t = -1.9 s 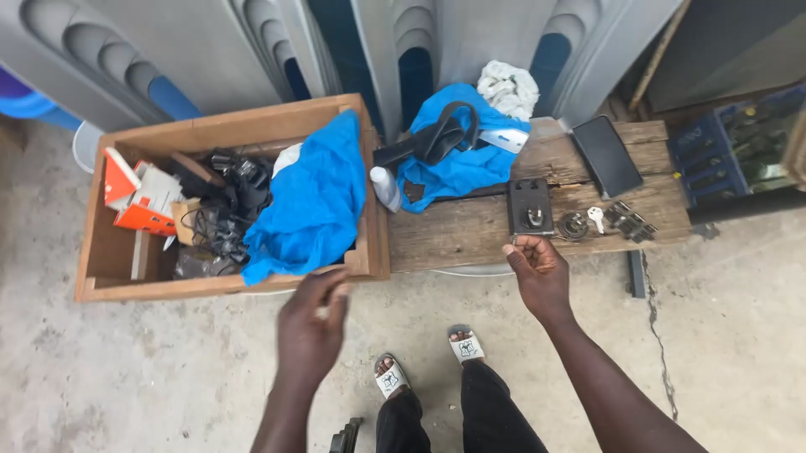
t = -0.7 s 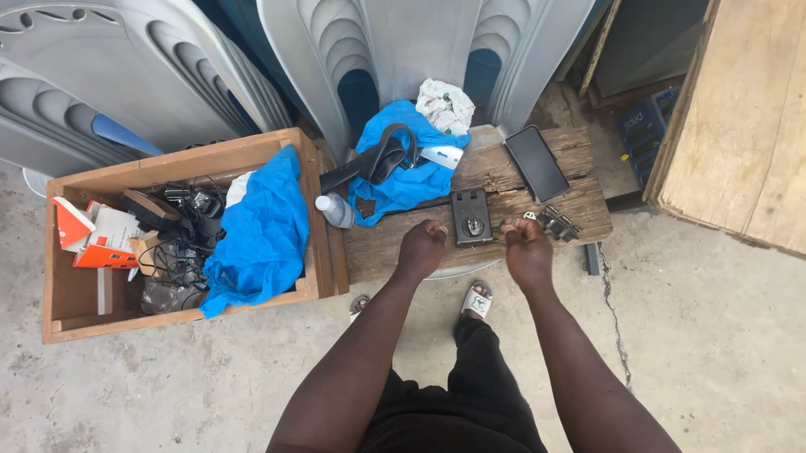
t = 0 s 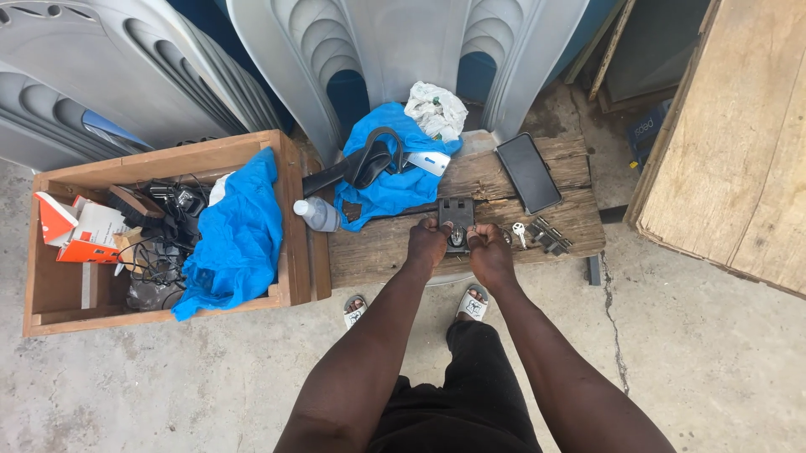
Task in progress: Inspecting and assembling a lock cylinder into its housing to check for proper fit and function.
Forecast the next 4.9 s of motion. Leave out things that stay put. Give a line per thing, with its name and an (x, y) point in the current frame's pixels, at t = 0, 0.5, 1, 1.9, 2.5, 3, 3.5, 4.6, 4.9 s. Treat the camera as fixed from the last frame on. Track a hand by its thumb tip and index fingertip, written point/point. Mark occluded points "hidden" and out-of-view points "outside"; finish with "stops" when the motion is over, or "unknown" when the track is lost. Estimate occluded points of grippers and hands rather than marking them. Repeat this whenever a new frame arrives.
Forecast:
dark metal lock housing: (456, 224) (454, 224) (441, 231) (422, 247) (422, 258) stops
round-headed silver key: (457, 235) (454, 236) (435, 239) (411, 267) (415, 281) (415, 281) (416, 281) (432, 277) (433, 279)
left hand: (451, 222)/(440, 222) (449, 226)/(436, 220) (429, 230)/(424, 218) (413, 245)/(404, 225) (421, 265)/(407, 238) (408, 253)/(409, 244) (401, 250)/(405, 247) (405, 249)/(426, 236) (403, 250)/(424, 236)
right hand: (471, 233)/(470, 231) (470, 234)/(470, 232) (462, 246)/(459, 243) (437, 264)/(441, 259) (456, 257)/(463, 245) (411, 290)/(422, 281) (410, 288)/(422, 280) (439, 278)/(438, 289) (439, 275)/(429, 290)

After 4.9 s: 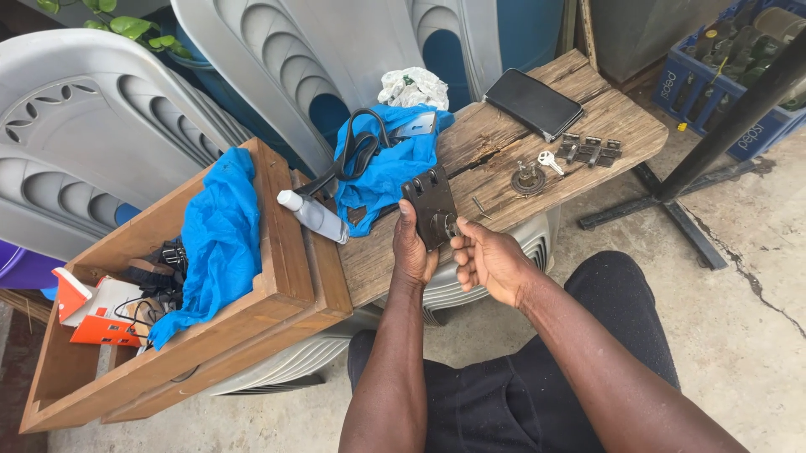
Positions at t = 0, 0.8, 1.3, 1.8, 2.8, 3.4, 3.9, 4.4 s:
left hand: (402, 199)/(428, 186) (405, 199)/(429, 184) (407, 199)/(429, 185) (418, 202)/(432, 186) (414, 202)/(428, 186) (413, 203)/(429, 187) (410, 199)/(432, 183) (406, 204)/(432, 195)
right hand: (459, 219)/(454, 245) (449, 231)/(463, 235) (461, 223)/(465, 247) (468, 224)/(461, 243) (464, 224)/(463, 249) (457, 231)/(452, 247) (452, 245)/(468, 234) (447, 257)/(485, 188)

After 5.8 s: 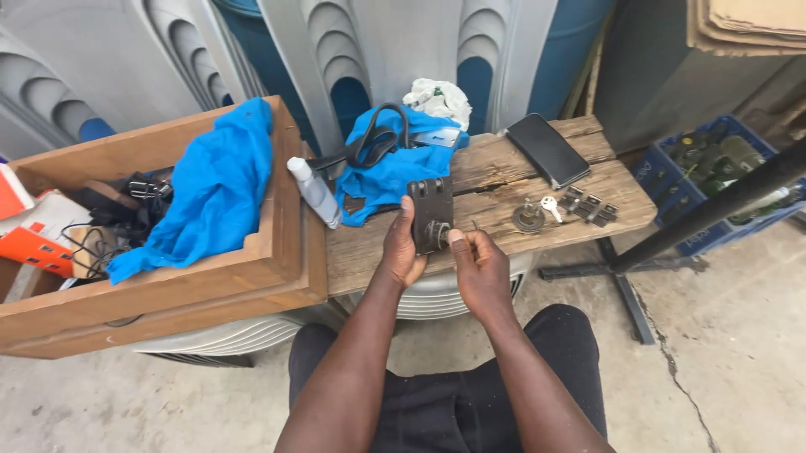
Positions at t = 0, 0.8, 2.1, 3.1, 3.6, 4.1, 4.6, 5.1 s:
spare silver key: (550, 208) (550, 208) (547, 211) (490, 225) stops
right hand: (454, 238)/(452, 254) (435, 245)/(447, 222) (552, 223)/(551, 222) (510, 234)/(506, 230) (485, 244)/(485, 247) (499, 238)/(502, 232) (443, 256)/(451, 257) (448, 262)/(453, 259)

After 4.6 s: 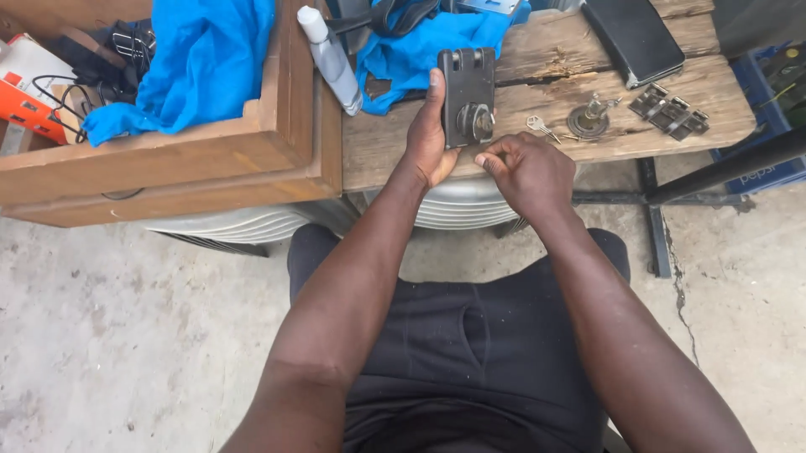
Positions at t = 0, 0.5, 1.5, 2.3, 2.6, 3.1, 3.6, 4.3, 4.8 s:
dark metal lock housing: (469, 97) (465, 96) (471, 99) (463, 93) (450, 119) (315, 270) (227, 266) (168, 305) (246, 312)
round-headed silver key: (482, 123) (479, 124) (486, 123) (481, 115) (469, 145) (345, 291) (254, 273) (194, 297) (264, 303)
left hand: (433, 74)/(478, 81) (433, 74)/(470, 78) (444, 73)/(476, 77) (432, 62)/(464, 71) (420, 93)/(452, 96) (261, 271)/(308, 241) (183, 275)/(218, 249) (128, 330)/(153, 294) (224, 335)/(231, 309)
right hand: (478, 155)/(487, 157) (483, 163)/(489, 159) (479, 156)/(493, 152) (480, 155)/(488, 141) (470, 174)/(473, 153) (395, 274)/(381, 259) (302, 267)/(296, 265) (307, 263)/(306, 258) (343, 274)/(341, 272)

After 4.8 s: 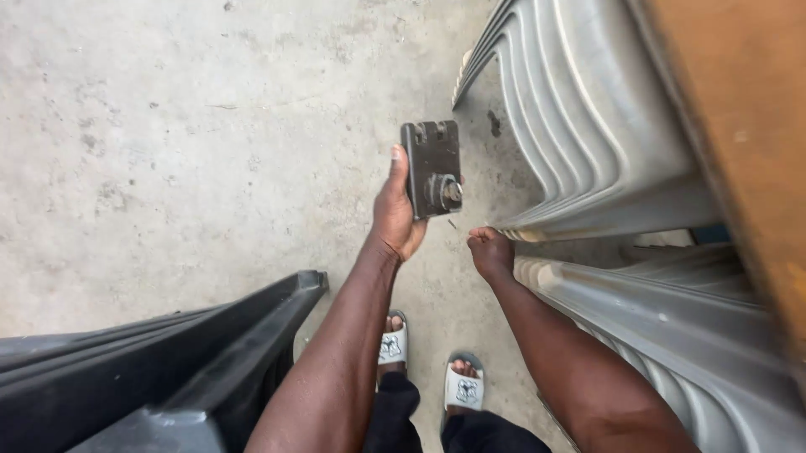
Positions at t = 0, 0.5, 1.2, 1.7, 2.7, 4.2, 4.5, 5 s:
dark metal lock housing: (433, 169) (459, 167) (737, 451) hidden outside outside outside outside
round-headed silver key: (452, 193) (471, 186) outside hidden outside outside outside outside
left hand: (398, 150)/(430, 141) (434, 147)/(458, 147) (676, 369)/(758, 388) unknown
right hand: (471, 239)/(470, 234) (452, 221)/(454, 218) (687, 217)/(674, 218) outside outside outside outside outside

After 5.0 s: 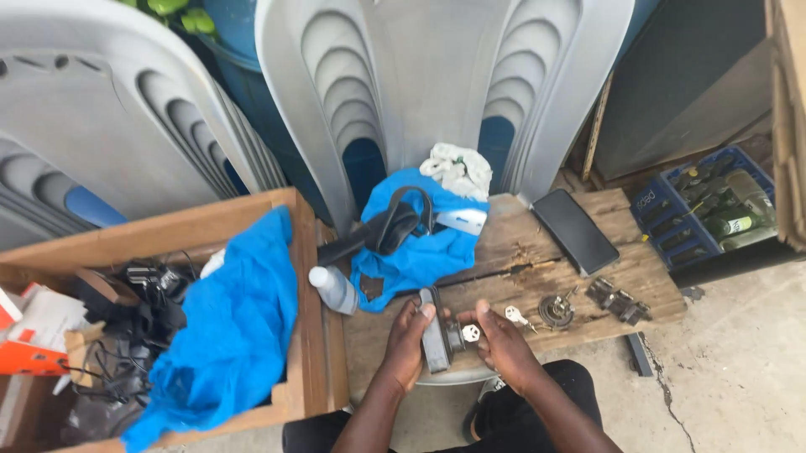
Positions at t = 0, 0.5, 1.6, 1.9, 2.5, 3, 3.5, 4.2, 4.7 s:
dark metal lock housing: (436, 330) (428, 335) (428, 341) (418, 327) (419, 337) (422, 334) (430, 325) (419, 340) (422, 353)
round-headed silver key: (470, 333) (462, 338) (457, 343) (445, 323) (446, 335) (451, 331) (454, 305) (424, 317) (430, 327)
left hand: (431, 308)/(437, 302) (418, 311)/(433, 311) (407, 315)/(438, 309) (389, 311)/(422, 301) (391, 316)/(426, 302) (399, 313)/(425, 300) (434, 315)/(397, 298) (394, 325)/(387, 312) (406, 357)/(364, 323)
right hand: (483, 301)/(454, 323) (482, 315)/(458, 326) (486, 322)/(475, 317) (463, 365)/(458, 346) (492, 331)/(486, 320) (494, 333)/(486, 327) (490, 343)/(490, 337) (489, 335)/(494, 323) (536, 349)/(540, 347)

